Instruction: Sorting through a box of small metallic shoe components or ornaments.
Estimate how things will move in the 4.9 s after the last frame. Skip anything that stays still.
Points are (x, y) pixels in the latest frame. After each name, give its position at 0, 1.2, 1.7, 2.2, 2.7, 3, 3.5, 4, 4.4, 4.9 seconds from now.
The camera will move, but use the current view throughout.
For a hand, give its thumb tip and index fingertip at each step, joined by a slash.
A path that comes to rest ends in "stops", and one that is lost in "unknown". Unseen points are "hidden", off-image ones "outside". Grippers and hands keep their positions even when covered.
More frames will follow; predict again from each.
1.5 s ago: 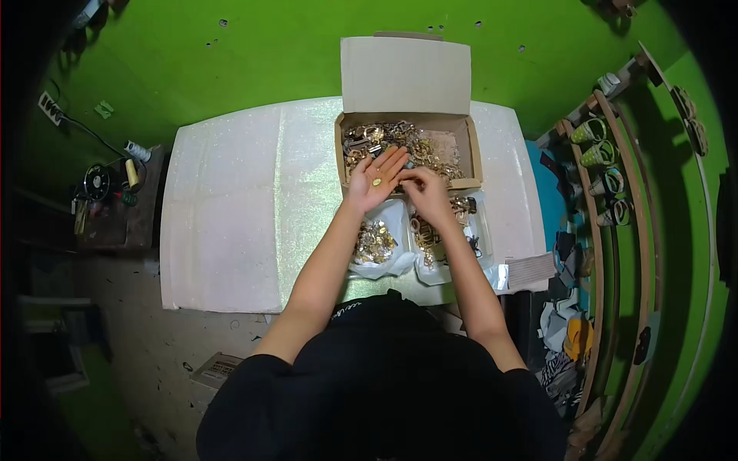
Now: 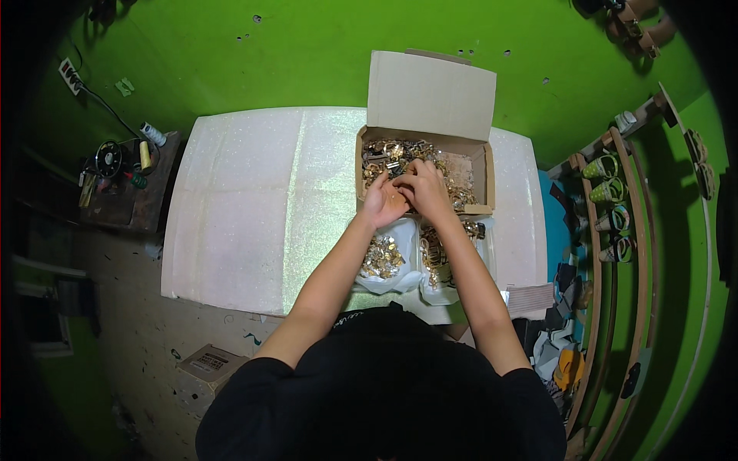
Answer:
left hand: (387, 170)/(410, 175) (384, 164)/(419, 168) (384, 164)/(420, 170) (385, 167)/(417, 172) (384, 166)/(416, 172) (383, 165)/(421, 173) (377, 164)/(416, 166) (377, 158)/(395, 152) (395, 163)/(395, 156) (402, 176)/(394, 158)
right hand: (403, 188)/(402, 183) (405, 202)/(408, 197) (404, 203)/(408, 198) (408, 189)/(409, 184) (406, 186)/(408, 181) (408, 188)/(409, 184) (419, 209)/(419, 205) (443, 189)/(442, 188) (415, 190)/(423, 181) (441, 163)/(447, 161)

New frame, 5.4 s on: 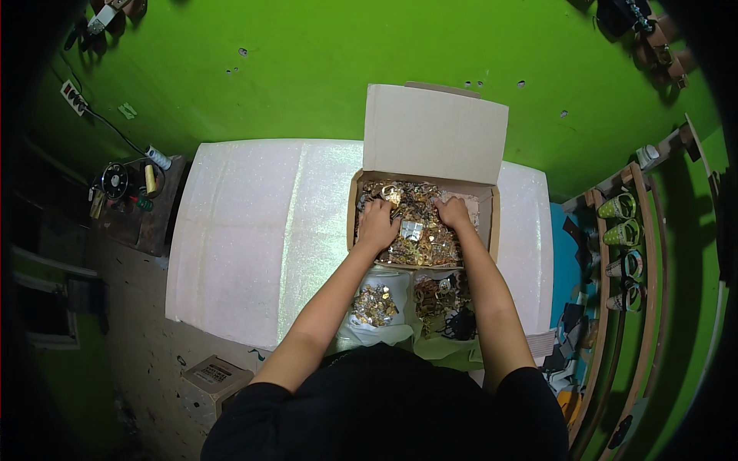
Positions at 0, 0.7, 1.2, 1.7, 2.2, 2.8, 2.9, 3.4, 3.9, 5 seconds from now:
bunch of gold metal ornaments: hidden hidden (404, 213) (400, 217) (386, 219) stops
left hand: (396, 219)/(389, 206) (398, 218)/(392, 207) (396, 198)/(414, 202) (393, 205)/(405, 200) (377, 205)/(393, 198) stops
right hand: (435, 196)/(450, 204) (422, 202)/(437, 214) (402, 190)/(400, 210) (412, 199)/(410, 199) (452, 214)/(446, 208) (438, 204)/(435, 186) (437, 204)/(435, 186) (442, 205)/(441, 198) (440, 193)/(442, 195) (410, 203)/(415, 204)

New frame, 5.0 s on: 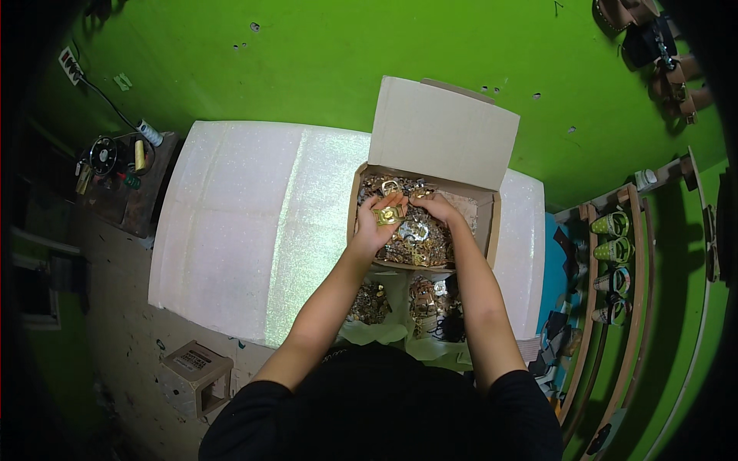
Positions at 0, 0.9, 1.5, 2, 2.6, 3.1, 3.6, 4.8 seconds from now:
bunch of gold metal ornaments: (386, 216) (392, 216) (394, 218) (390, 204) (395, 216) (384, 194) (379, 196) (392, 213)
shiny square buckle: hidden hidden hidden hidden (400, 214) (391, 187) (386, 190) hidden
left hand: (376, 197)/(395, 192) (381, 199)/(399, 200) (382, 202)/(397, 200) (377, 190)/(395, 185) (387, 203)/(404, 199) (371, 181)/(390, 170) (367, 184)/(385, 174) (379, 199)/(396, 197)
right hand: (411, 201)/(414, 202) (413, 200)/(408, 204) (401, 208)/(390, 205) (404, 253)/(420, 243) (417, 207)/(413, 202) (394, 231)/(408, 196) (416, 208)/(419, 201) (406, 206)/(401, 201)

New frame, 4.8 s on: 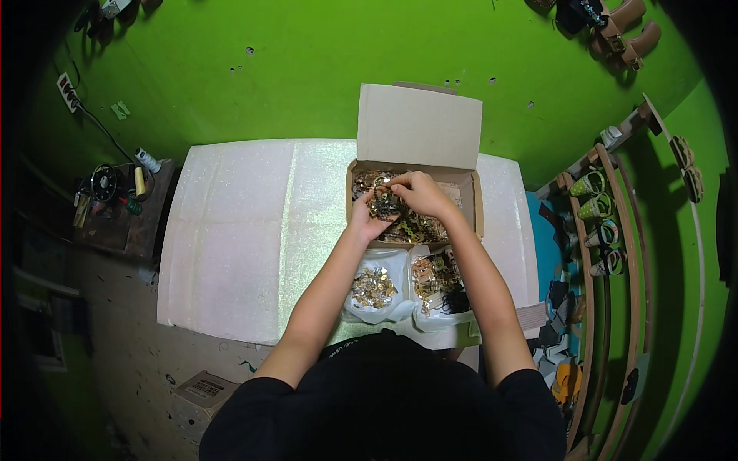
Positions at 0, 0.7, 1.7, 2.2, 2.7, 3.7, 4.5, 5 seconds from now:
bunch of gold metal ornaments: (384, 203) (373, 182) (385, 206) (383, 208) (396, 224) (404, 233) (395, 207) (394, 211)
shiny square buckle: hidden (381, 175) hidden hidden (406, 220) (413, 229) (402, 203) (402, 205)
black metal ornament: hidden hidden (407, 178) (434, 182) (486, 260) (457, 291) hidden hidden
left hand: (371, 192)/(385, 188) (361, 170)/(375, 161) (374, 196)/(384, 190) (372, 197)/(381, 192) (386, 211)/(398, 205) (393, 217)/(404, 215) (384, 193)/(397, 191) (385, 197)/(396, 192)
right hand: (396, 188)/(391, 187) (405, 197)/(401, 193) (415, 174)/(410, 169) (452, 165)/(445, 163) (490, 245)/(486, 248) (457, 278)/(464, 273) (412, 192)/(415, 187) (418, 172)/(419, 171)

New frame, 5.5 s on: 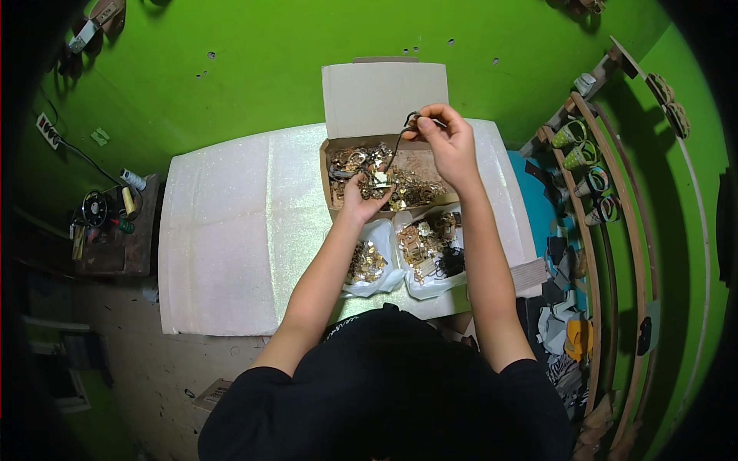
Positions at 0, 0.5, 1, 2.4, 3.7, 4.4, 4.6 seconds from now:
bunch of gold metal ornaments: (375, 184) (394, 195) (403, 203) (370, 181) (394, 195) (379, 188) (371, 186)
shiny square buckle: (381, 177) (400, 189) (409, 197) (374, 176) (401, 189) (389, 180) (377, 178)
black metal ornament: (402, 133) (471, 217) (458, 257) hidden hidden hidden hidden
black metal ornament: hidden hidden hidden (383, 151) (462, 252) hidden hidden
left hand: (364, 174)/(375, 166) (385, 181)/(399, 174) (394, 188)/(412, 184) (358, 170)/(367, 163) (387, 180)/(395, 174) (372, 174)/(382, 166) (365, 173)/(377, 165)
right hand: (421, 118)/(418, 116) (481, 206)/(479, 205) (464, 255)/(464, 256) (386, 142)/(385, 144) (466, 247)/(468, 250) (386, 194)/(392, 190) (381, 177)/(386, 176)

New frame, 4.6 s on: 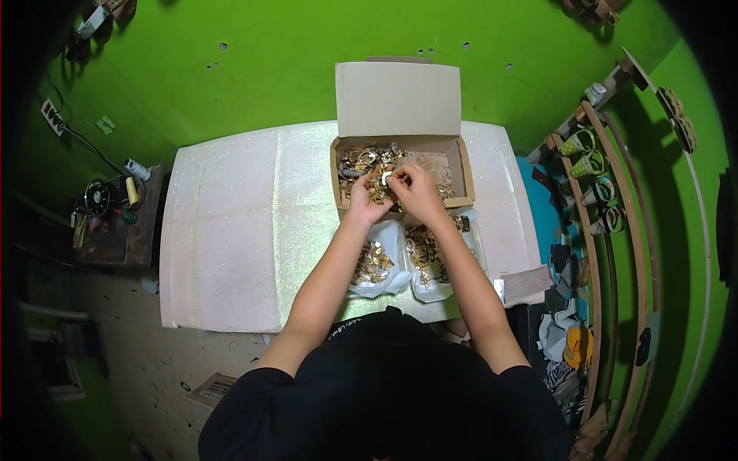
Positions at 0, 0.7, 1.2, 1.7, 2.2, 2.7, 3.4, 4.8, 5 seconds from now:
bunch of gold metal ornaments: (381, 187) (388, 187) (397, 194) (397, 193) (391, 192) (387, 193) (389, 196) (377, 189) (379, 186)
shiny square buckle: (386, 179) (394, 182) (406, 189) (405, 189) (400, 187) (427, 188) (431, 232) stops
black metal ornament: (389, 179) (450, 196) (464, 260) hidden hidden hidden hidden hidden hidden
left hand: (374, 173)/(387, 165) (377, 175)/(386, 168) (389, 181)/(398, 174) (389, 180)/(397, 173) (382, 179)/(394, 173) (376, 179)/(386, 172) (378, 181)/(388, 174) (367, 177)/(377, 171) (367, 175)/(376, 169)
right hand: (392, 178)/(397, 177) (455, 196)/(454, 192) (470, 257)/(473, 260) (470, 250)/(480, 250) (406, 195)/(408, 173) (430, 195)/(435, 188) (430, 232)/(438, 222) (393, 182)/(393, 180) (395, 177)/(392, 175)

